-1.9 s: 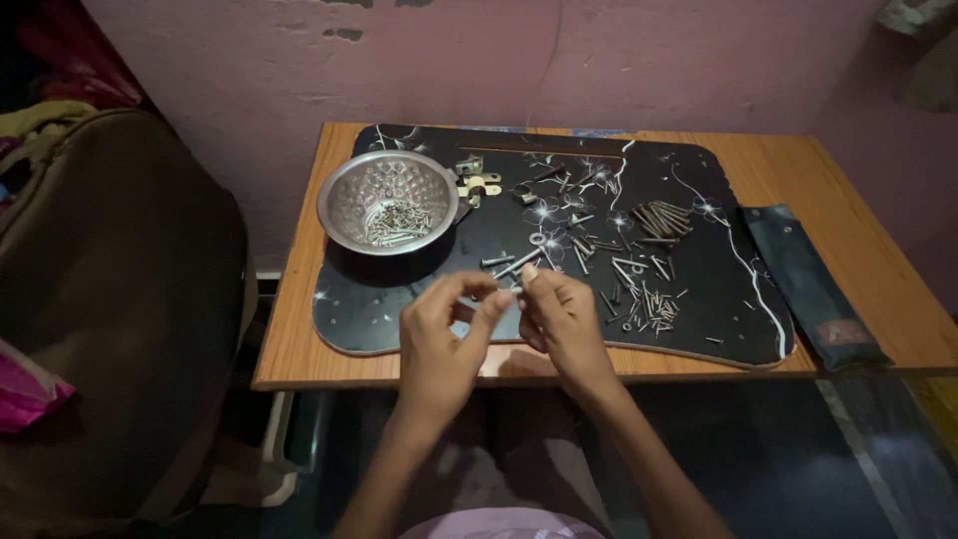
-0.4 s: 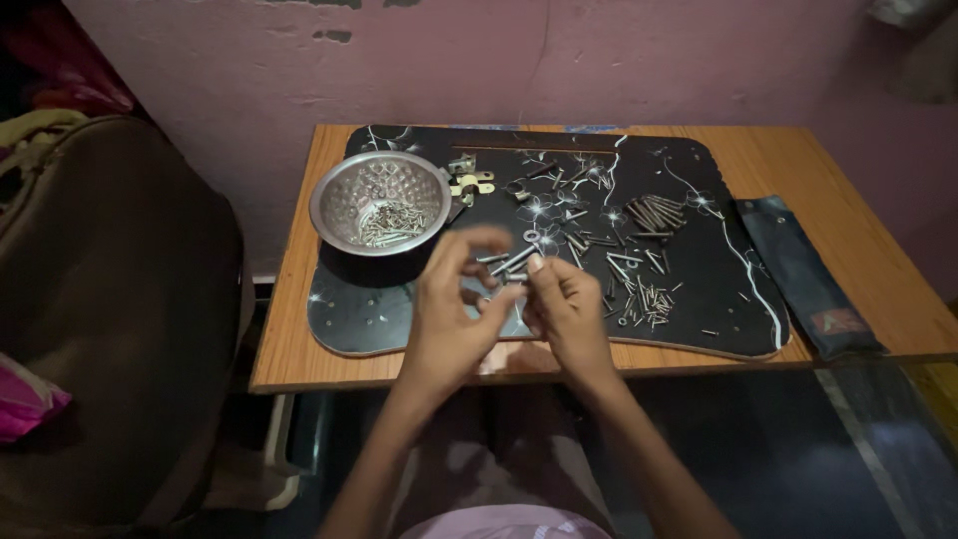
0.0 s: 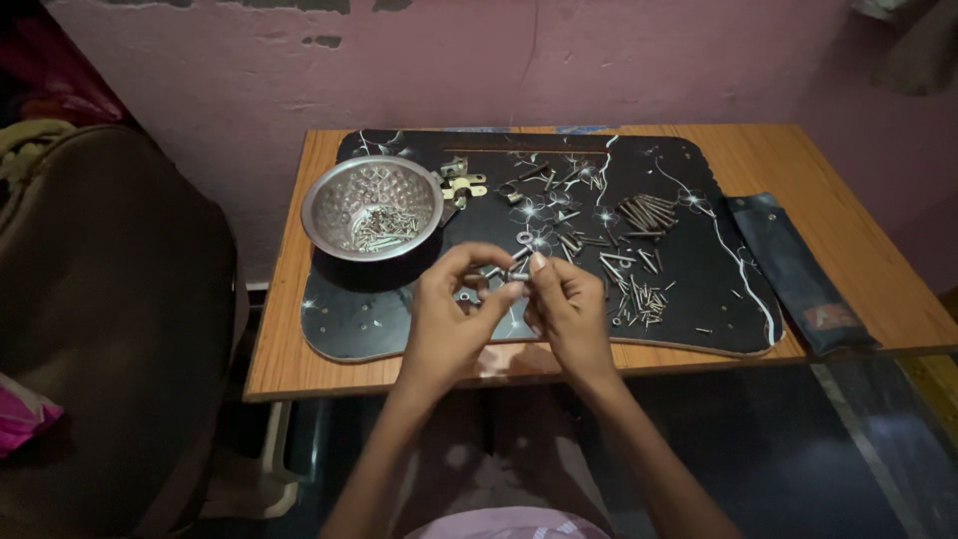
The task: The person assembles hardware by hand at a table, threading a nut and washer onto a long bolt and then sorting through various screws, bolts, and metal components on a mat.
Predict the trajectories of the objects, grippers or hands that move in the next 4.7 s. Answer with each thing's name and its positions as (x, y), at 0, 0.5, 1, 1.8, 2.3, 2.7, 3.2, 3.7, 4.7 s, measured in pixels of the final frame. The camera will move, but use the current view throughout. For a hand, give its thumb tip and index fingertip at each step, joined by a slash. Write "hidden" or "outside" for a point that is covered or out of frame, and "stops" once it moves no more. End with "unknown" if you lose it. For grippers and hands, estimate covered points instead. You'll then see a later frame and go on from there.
left hand: (517, 286)/(509, 267) (507, 284)/(510, 267) (497, 280)/(494, 263) (504, 286)/(504, 272) (500, 289)/(501, 273) (506, 286)/(508, 273) (506, 282)/(508, 268) stops
right hand: (539, 259)/(525, 295) (527, 263)/(515, 289) (520, 287)/(531, 256) (521, 270)/(524, 261) (524, 282)/(520, 253) (517, 300)/(533, 244) (524, 286)/(526, 269) (514, 288)/(518, 265) (518, 270)/(519, 261)

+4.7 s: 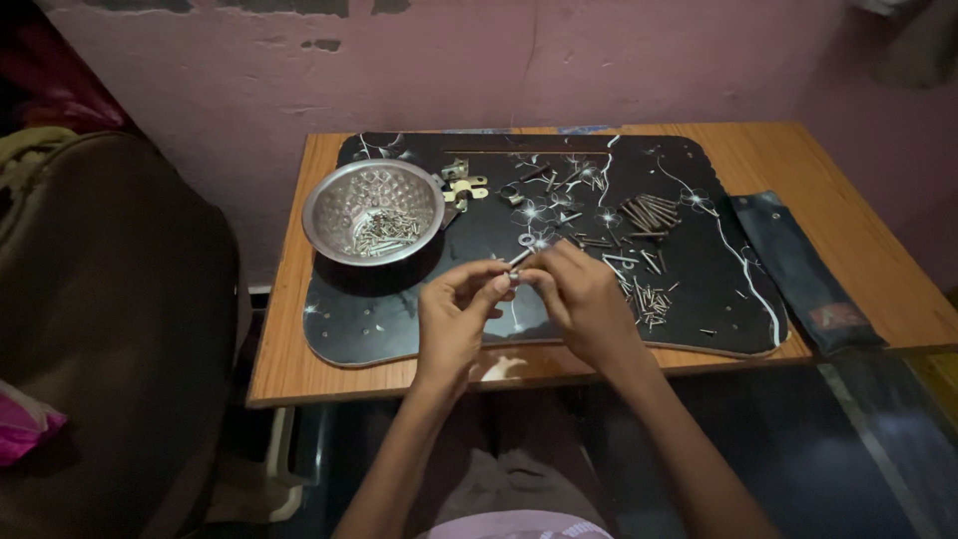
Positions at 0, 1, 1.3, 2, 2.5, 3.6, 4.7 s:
short steel bolt with nut: (515, 275) (514, 275) (512, 276) (396, 291) hidden (405, 295) (405, 295)
left hand: (504, 281)/(507, 271) (502, 279)/(506, 267) (501, 278)/(505, 267) (394, 297)/(390, 287) (421, 311)/(419, 277) (489, 290)/(492, 257) (493, 263)/(496, 241)
right hand: (521, 272)/(522, 263) (516, 287)/(522, 259) (517, 292)/(520, 264) (520, 290)/(531, 247) (543, 281)/(555, 246) (587, 276)/(596, 242) (612, 266)/(606, 247)

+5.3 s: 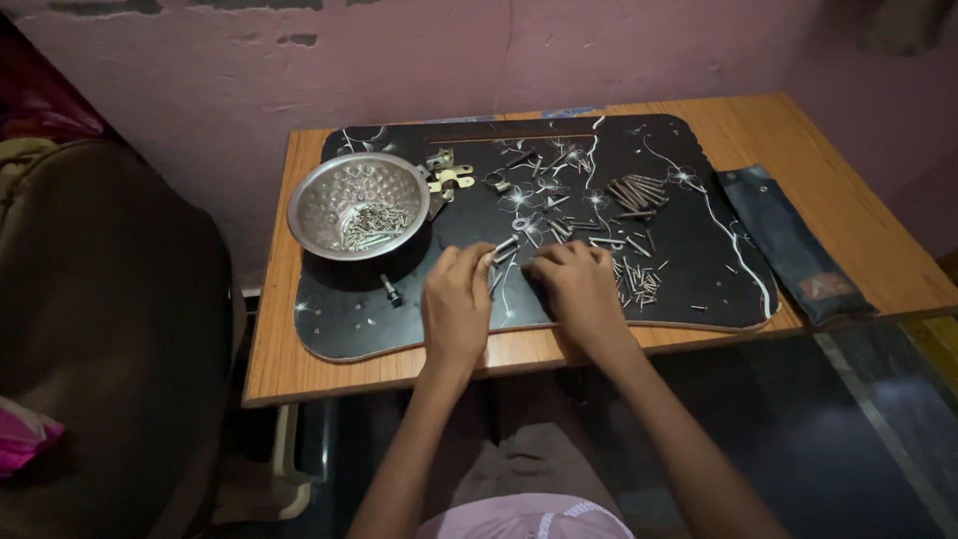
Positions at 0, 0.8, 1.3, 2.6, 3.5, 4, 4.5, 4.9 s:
medium steel bolt: (493, 251) (506, 261) (512, 264) (521, 261) (520, 268) (518, 260) stops
left hand: (487, 256)/(490, 247) (499, 263)/(504, 262) (503, 265)/(511, 264) (506, 267)/(510, 263) (503, 271)/(510, 260) (497, 262)/(505, 256) stops
right hand: (554, 283)/(525, 264) (528, 262)/(521, 243) (527, 263)/(517, 251) (544, 254)/(535, 257) (541, 267)/(534, 252) (544, 255)/(532, 258) (533, 272)/(533, 248) (548, 261)/(551, 266)

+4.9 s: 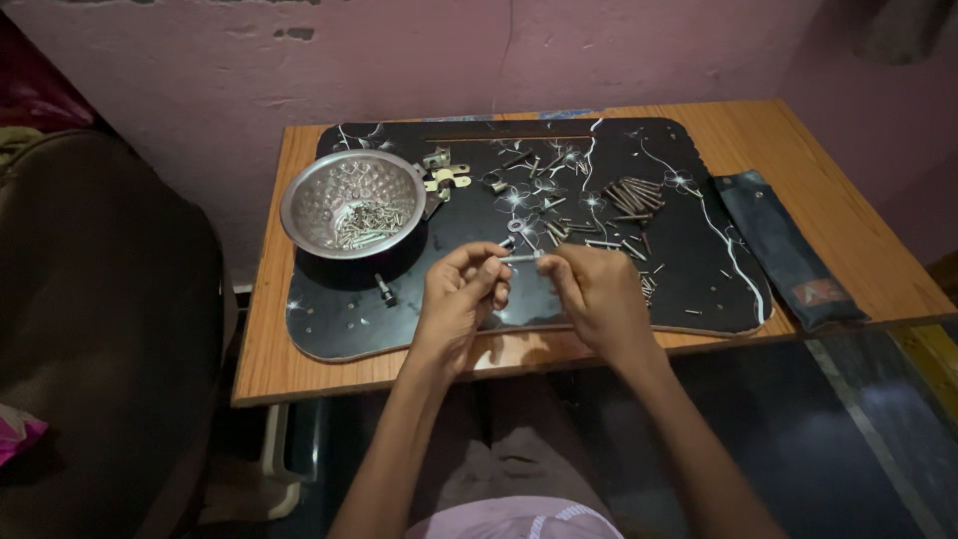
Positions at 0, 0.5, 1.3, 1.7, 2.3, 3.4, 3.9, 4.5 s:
right hand: (546, 263)/(550, 268) (547, 247)/(555, 213) (545, 251)/(553, 257) (529, 276)/(542, 247) (529, 276)/(547, 234) (525, 277)/(534, 251) (549, 250)/(553, 263) (537, 270)/(543, 259)

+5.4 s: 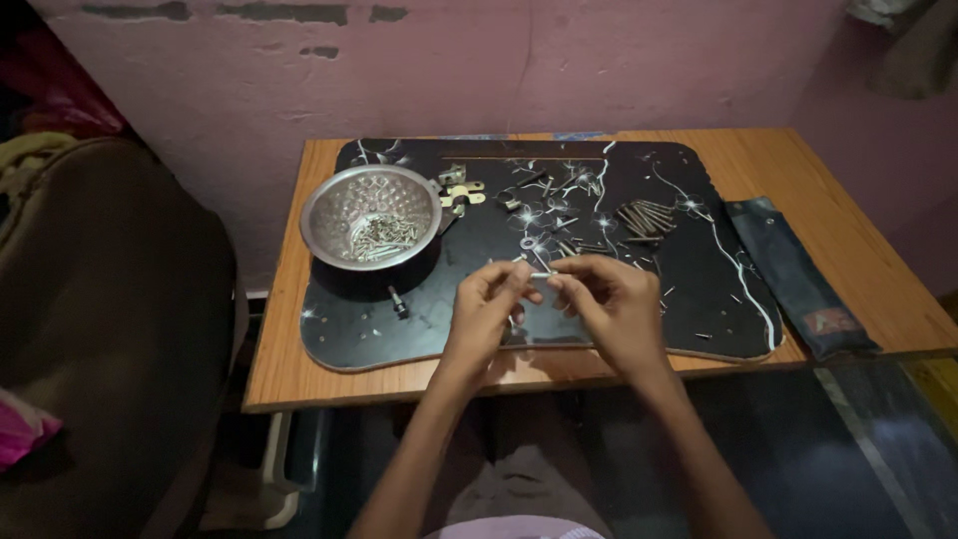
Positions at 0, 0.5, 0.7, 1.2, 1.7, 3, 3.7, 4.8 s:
left hand: (522, 272)/(534, 280) (546, 277)/(549, 276) (531, 285)/(517, 254) (544, 278)/(545, 269) (539, 287)/(522, 244) (543, 287)/(540, 274) (545, 278)/(549, 268) (528, 292)/(523, 259)

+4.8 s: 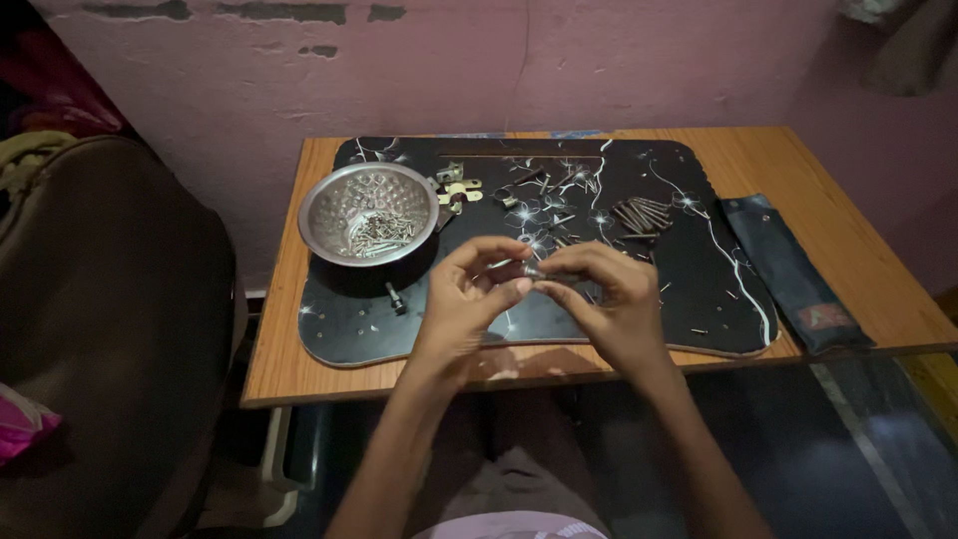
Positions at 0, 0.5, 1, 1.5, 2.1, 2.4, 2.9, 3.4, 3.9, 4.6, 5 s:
medium steel bolt: (548, 274) (544, 277) (547, 276) (543, 277) (536, 268) (523, 274) (403, 285) hidden hidden hidden hidden
small dark steel nut: hidden hidden hidden hidden hidden hidden (459, 297) hidden hidden hidden (461, 270)
left hand: (523, 286)/(519, 253) (522, 271)/(525, 269) (512, 267)/(528, 278) (524, 275)/(526, 265) (521, 277)/(522, 264) (502, 286)/(501, 272) (409, 317)/(412, 302) (460, 303)/(470, 288) (453, 295)/(450, 273) (463, 282)/(450, 279) (457, 269)/(456, 257)
right hand: (542, 284)/(541, 268) (535, 284)/(534, 265) (534, 284)/(537, 264) (536, 286)/(540, 267) (532, 272)/(535, 263) (525, 276)/(530, 244) (559, 266)/(564, 248) (573, 270)/(576, 252) (534, 266)/(497, 239) (516, 271)/(515, 258) (518, 263)/(517, 253)

